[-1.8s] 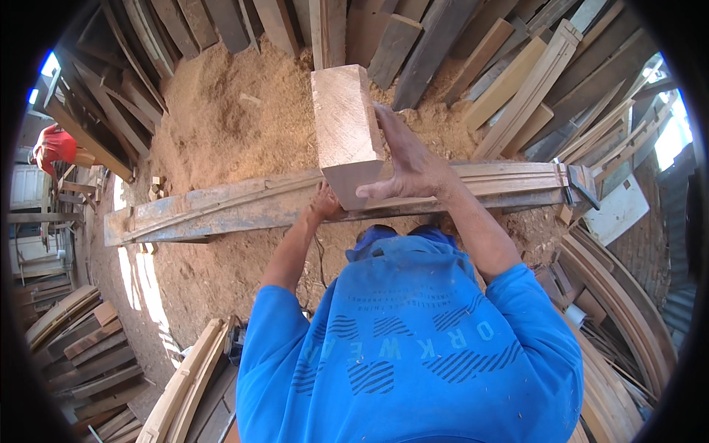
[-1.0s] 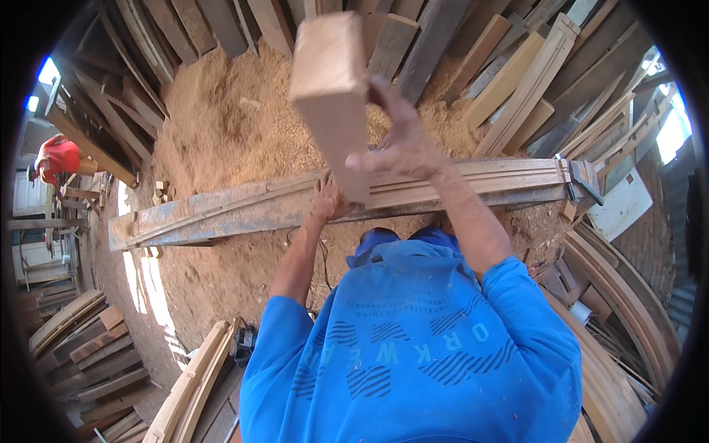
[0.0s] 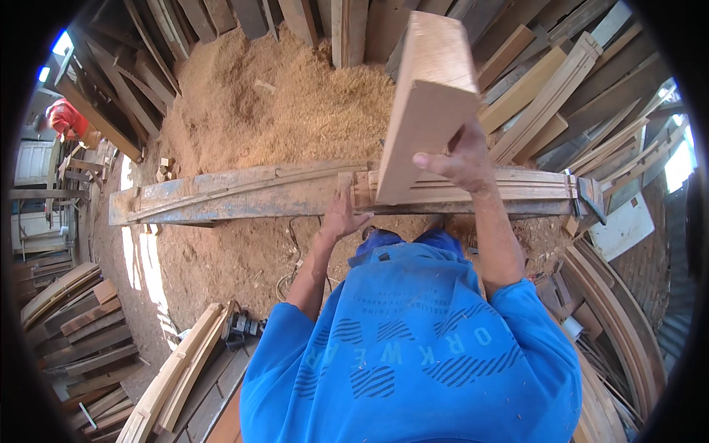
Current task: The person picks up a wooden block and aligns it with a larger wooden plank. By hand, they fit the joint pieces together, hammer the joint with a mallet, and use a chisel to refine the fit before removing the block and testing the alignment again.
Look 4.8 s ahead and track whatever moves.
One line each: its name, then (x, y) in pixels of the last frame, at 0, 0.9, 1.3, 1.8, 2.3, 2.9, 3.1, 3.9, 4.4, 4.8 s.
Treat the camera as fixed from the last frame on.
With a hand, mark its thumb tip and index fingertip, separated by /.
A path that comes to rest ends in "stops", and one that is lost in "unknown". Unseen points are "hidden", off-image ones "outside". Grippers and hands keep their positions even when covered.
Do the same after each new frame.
short thick wooden block: (427, 109) (351, 130) (365, 124) (366, 139) (364, 139) (380, 142) (371, 174) (356, 163) (328, 174) (312, 204)
left hand: (368, 213)/(352, 181) (365, 210)/(367, 179) (365, 213)/(364, 177) (369, 215)/(373, 183) (363, 215)/(362, 180) (343, 210)/(355, 212) (343, 211)/(356, 211) (369, 217)/(355, 195) (323, 168)/(333, 154) (346, 181)/(355, 175)
right hand: (417, 159)/(434, 89) (371, 200)/(382, 108) (376, 187)/(383, 101) (374, 206)/(382, 118) (371, 203)/(378, 115) (382, 211)/(383, 124) (382, 231)/(381, 135) (376, 226)/(372, 132) (393, 203)/(393, 137) (413, 219)/(413, 186)

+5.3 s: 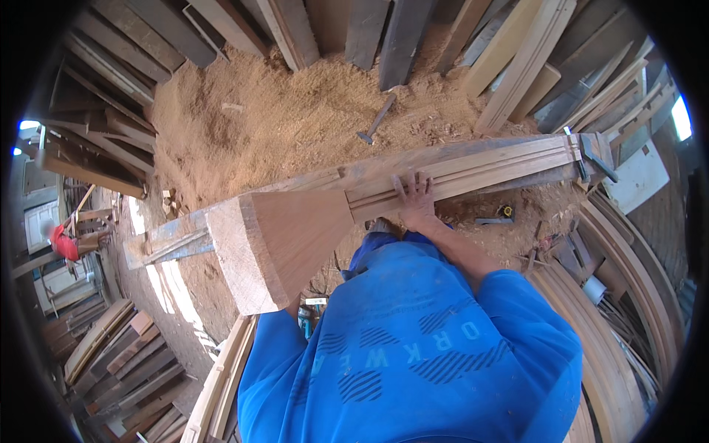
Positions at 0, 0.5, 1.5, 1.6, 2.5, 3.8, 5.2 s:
short thick wooden block: (277, 244) (276, 237) (270, 214) (270, 217) (277, 163) (266, 192) (268, 179)
long grooved wooden plank: (463, 175) (463, 175) (463, 175) (463, 175) (459, 178) (446, 179) (437, 164)
left hand: (333, 226)/(331, 216) (337, 231)/(332, 220) (348, 225)/(340, 210) (347, 228)/(339, 211) (339, 226)/(329, 202) (282, 204)/(262, 179) (333, 213)/(337, 188)
right hand: (404, 208)/(396, 176) (400, 205)/(395, 174) (399, 200)/(393, 174) (399, 200)/(394, 174) (387, 206)/(393, 181) (428, 193)/(434, 177) (422, 183)/(415, 155)

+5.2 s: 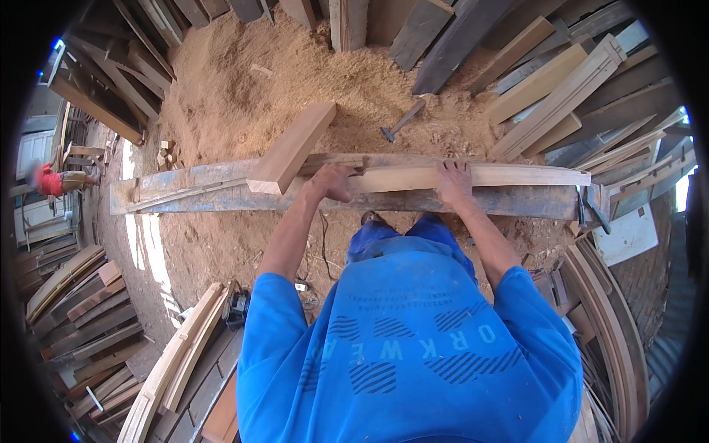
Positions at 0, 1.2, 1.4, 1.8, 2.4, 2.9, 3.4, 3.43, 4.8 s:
long grooved wooden plank: (461, 176) (468, 198) (466, 198) (472, 215) (467, 199) (467, 202) (470, 195) (469, 193) (474, 189)
left hand: (347, 199)/(355, 175) (356, 223)/(354, 179) (353, 225)/(349, 186) (357, 242)/(346, 212) (352, 217)/(339, 191) (349, 210)/(339, 188) (350, 208)/(345, 176) (350, 207)/(345, 173) (388, 226)/(386, 210)
right hand: (439, 191)/(439, 163) (441, 218)/(450, 189) (472, 213)/(493, 201) (486, 209)/(484, 215) (503, 203)/(488, 208) (494, 197)/(486, 204) (481, 192)/(487, 199) (477, 195)/(487, 200) (457, 208)/(479, 195)

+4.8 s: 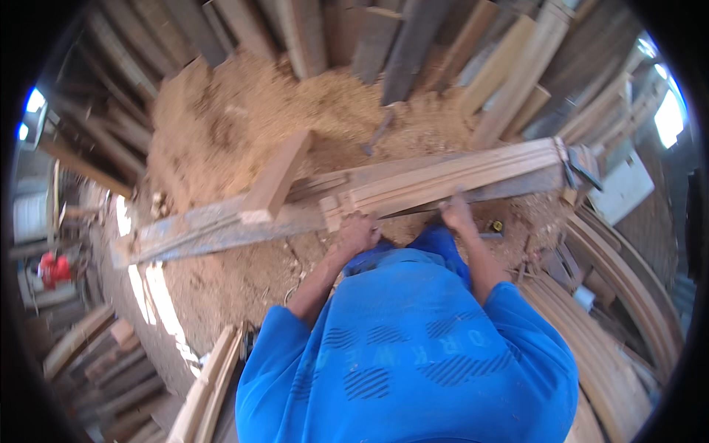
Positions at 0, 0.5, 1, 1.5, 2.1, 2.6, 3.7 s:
long grooved wooden plank: (449, 181) (451, 170) (461, 172) stops
dark square-headed mallet: (583, 167) (583, 167) (583, 167) (573, 170) (559, 177) (549, 224) (559, 299)
steel chisel with dark handle: (566, 167) (566, 167) (566, 167) (566, 167) (557, 177) (548, 197) (407, 177)
left hand: (374, 237)/(370, 222) (416, 223)/(429, 191) (457, 190)/(460, 155) (455, 193)/(459, 157) (457, 193)/(470, 163) (518, 216)/(535, 203) (411, 176)/(415, 162)
right hand: (437, 203)/(455, 184) (482, 200)/(489, 193) (564, 172)/(568, 168) (560, 173)/(562, 173) (541, 184)/(546, 189) (533, 224)/(529, 229) (536, 268)/(543, 255)

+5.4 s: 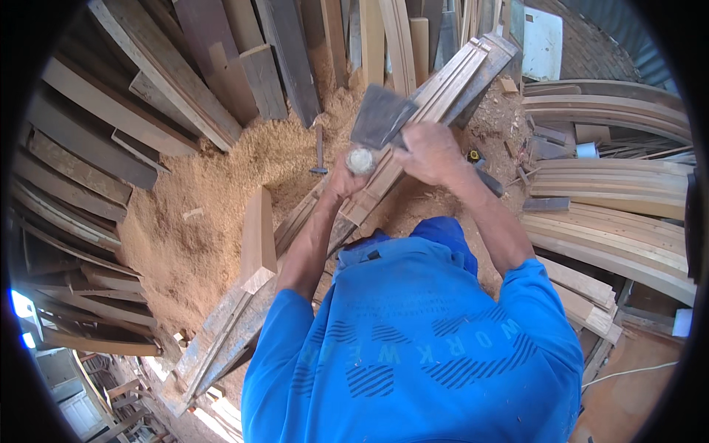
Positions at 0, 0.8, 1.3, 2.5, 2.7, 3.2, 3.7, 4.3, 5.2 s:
dark square-headed mallet: (399, 127) (431, 130) (494, 128) (445, 126) (440, 139) (404, 127) (428, 127) (420, 154) (326, 160)
steel chisel with dark handle: (359, 165) (353, 153) (357, 159) (362, 158) (360, 166) (368, 160) (365, 156) (387, 170) (301, 188)
left hand: (377, 163)/(375, 151) (376, 152)/(372, 144) (378, 155)/(367, 153) (382, 155)/(373, 152) (382, 161)/(373, 155) (386, 162)/(383, 149) (386, 156)/(380, 150) (391, 182)/(395, 163) (281, 246)/(251, 232)
right hand: (402, 147)/(408, 137) (418, 156)/(418, 141) (446, 141)/(448, 128) (420, 157)/(424, 137) (412, 162)/(417, 149) (397, 156)/(414, 154) (414, 162)/(423, 148) (400, 173)/(405, 171) (297, 169)/(305, 164)

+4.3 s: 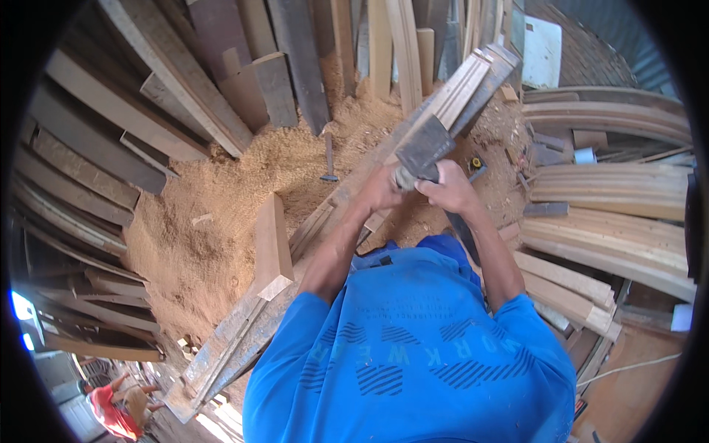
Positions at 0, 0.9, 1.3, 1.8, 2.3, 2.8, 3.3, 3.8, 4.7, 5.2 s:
short thick wooden block: (273, 246) (273, 246) (265, 247) (251, 242) (341, 176) (371, 141) (348, 153) (342, 195) (320, 217) (321, 213)
dark square-headed mallet: (432, 164) (341, 170) (355, 205) (334, 213) (299, 225) (299, 225) (299, 225) hidden hidden hidden
steel chisel with dark handle: (401, 179) (317, 196) (285, 180) (285, 180) hidden hidden hidden hidden hidden hidden
left hand: (406, 191)/(409, 172) (297, 253)/(266, 240) (265, 266)/(260, 253) (269, 336)/(272, 305) (354, 272)/(347, 247) (395, 199)/(363, 181) (385, 216)/(377, 200) (391, 218)/(383, 213) (381, 226)/(374, 212) (378, 223)/(371, 212)
right hand: (417, 183)/(420, 180) (314, 179)/(321, 173) (325, 202)/(330, 204) (259, 193)/(255, 201) (352, 139)/(325, 150) (373, 50)/(348, 66) (338, 65)/(316, 95) (311, 105)/(304, 139) (305, 95)/(315, 129) (311, 88)/(316, 125)

